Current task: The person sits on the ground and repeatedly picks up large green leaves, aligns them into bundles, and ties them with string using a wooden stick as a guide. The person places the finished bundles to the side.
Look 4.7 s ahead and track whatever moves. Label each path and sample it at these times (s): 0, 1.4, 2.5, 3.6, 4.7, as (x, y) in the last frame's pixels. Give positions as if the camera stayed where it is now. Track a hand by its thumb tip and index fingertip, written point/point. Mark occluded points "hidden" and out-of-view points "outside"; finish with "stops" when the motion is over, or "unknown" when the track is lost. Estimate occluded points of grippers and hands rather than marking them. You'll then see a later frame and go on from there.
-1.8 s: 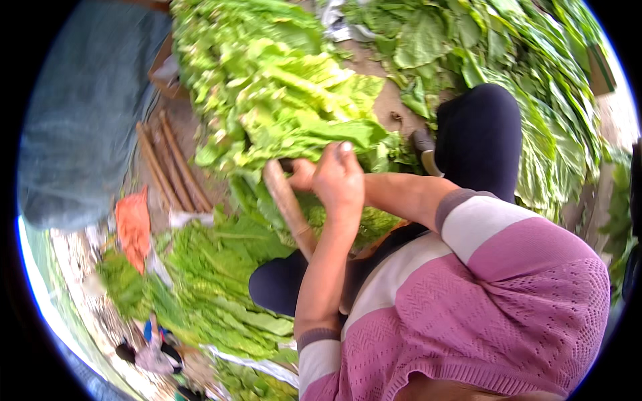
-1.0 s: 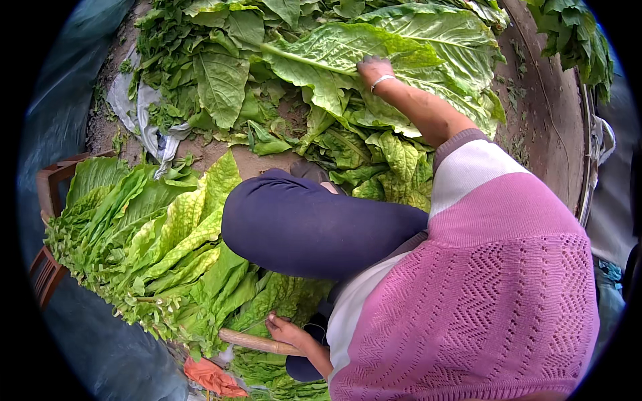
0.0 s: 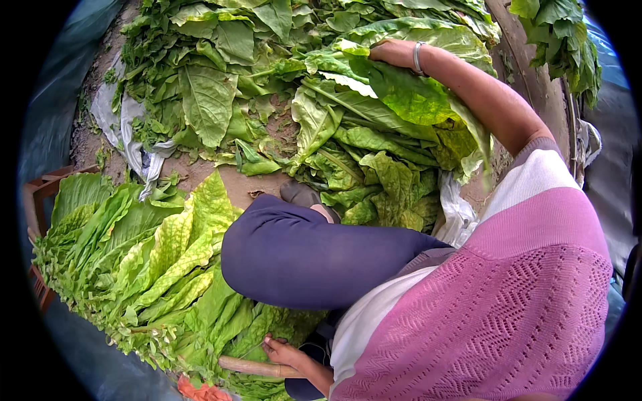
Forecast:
thin white string: hidden (250, 349) (229, 350) (305, 394) (301, 384)
bunch of green tobacco leaves: (406, 90) (375, 147) (294, 105) (181, 306) (225, 316)
left hand: (264, 339)/(268, 334) (266, 339)/(270, 333) (255, 344)/(250, 336) (224, 386)/(211, 378) (265, 397)/(255, 387)
right hand: (369, 64)/(367, 62) (305, 128)/(325, 116) (190, 68)/(163, 35) (233, 334)/(224, 336) (135, 189)/(118, 184)

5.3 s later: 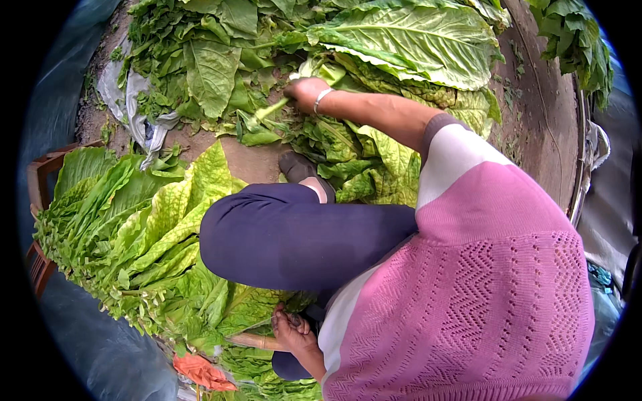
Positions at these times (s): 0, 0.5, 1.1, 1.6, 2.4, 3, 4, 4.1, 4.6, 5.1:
thin white string: hidden hidden hidden (289, 336) (328, 359) (332, 366) (302, 341) (304, 336) (273, 364) (218, 323)
bunch of green tobacco leaves: (371, 135) (398, 128) (389, 43) (408, 42) (341, 236) (330, 307) (281, 219) (278, 223) (266, 247) (275, 276)
left hand: (277, 311)/(283, 304) (267, 314)/(271, 307) (273, 303)/(278, 299) (220, 313)/(224, 289) (262, 375)/(262, 350) (261, 370)/(259, 354) (287, 339)/(297, 340) (283, 332)/(292, 334) (225, 334)/(234, 332) (224, 305)/(230, 299)
right hand: (293, 102)/(290, 99) (370, 112)/(373, 108) (329, 30)/(329, 28) (306, 43)/(291, 21) (298, 304)/(273, 305) (293, 341)/(263, 342) (271, 305)/(261, 295) (268, 306)/(258, 296) (249, 303)/(248, 294) (264, 286)/(234, 272)

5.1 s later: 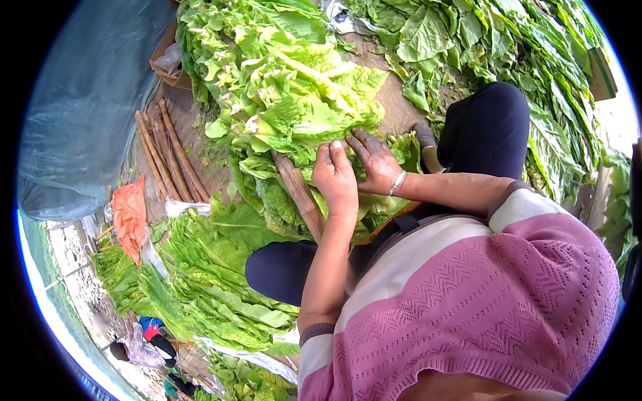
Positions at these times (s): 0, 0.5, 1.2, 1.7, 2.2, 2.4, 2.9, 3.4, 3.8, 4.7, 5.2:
thin white string: (301, 153) hidden hidden hidden hidden hidden (342, 299) (331, 294) (295, 206) hidden hidden
bunch of green tobacco leaves: hidden (564, 136) (549, 129) (534, 141) (537, 80) (486, 37) (392, 128) (348, 138) (327, 160) (396, 142) (396, 142)
bunch of green tobacco leaves: hidden hidden hidden hidden hidden hidden hidden hidden hidden (536, 153) (539, 141)
left hand: (338, 142)/(343, 146) (329, 153)/(334, 159) (319, 169)/(327, 171) (320, 168)/(328, 171) (335, 163)/(343, 164) (359, 130)/(348, 123) (390, 198)/(379, 188) (275, 201)/(272, 190) (272, 188)/(272, 185) (365, 191)/(368, 193) (360, 180)/(360, 185)
right hand: (350, 178)/(348, 142) (388, 113)/(381, 101) (518, 78)/(518, 77) (493, 91)/(495, 91) (517, 49)/(516, 44) (462, 32)/(453, 28) (381, 137)/(355, 125) (339, 169)/(327, 156) (308, 185)/(319, 180) (514, 135)/(516, 133) (509, 106)/(507, 106)

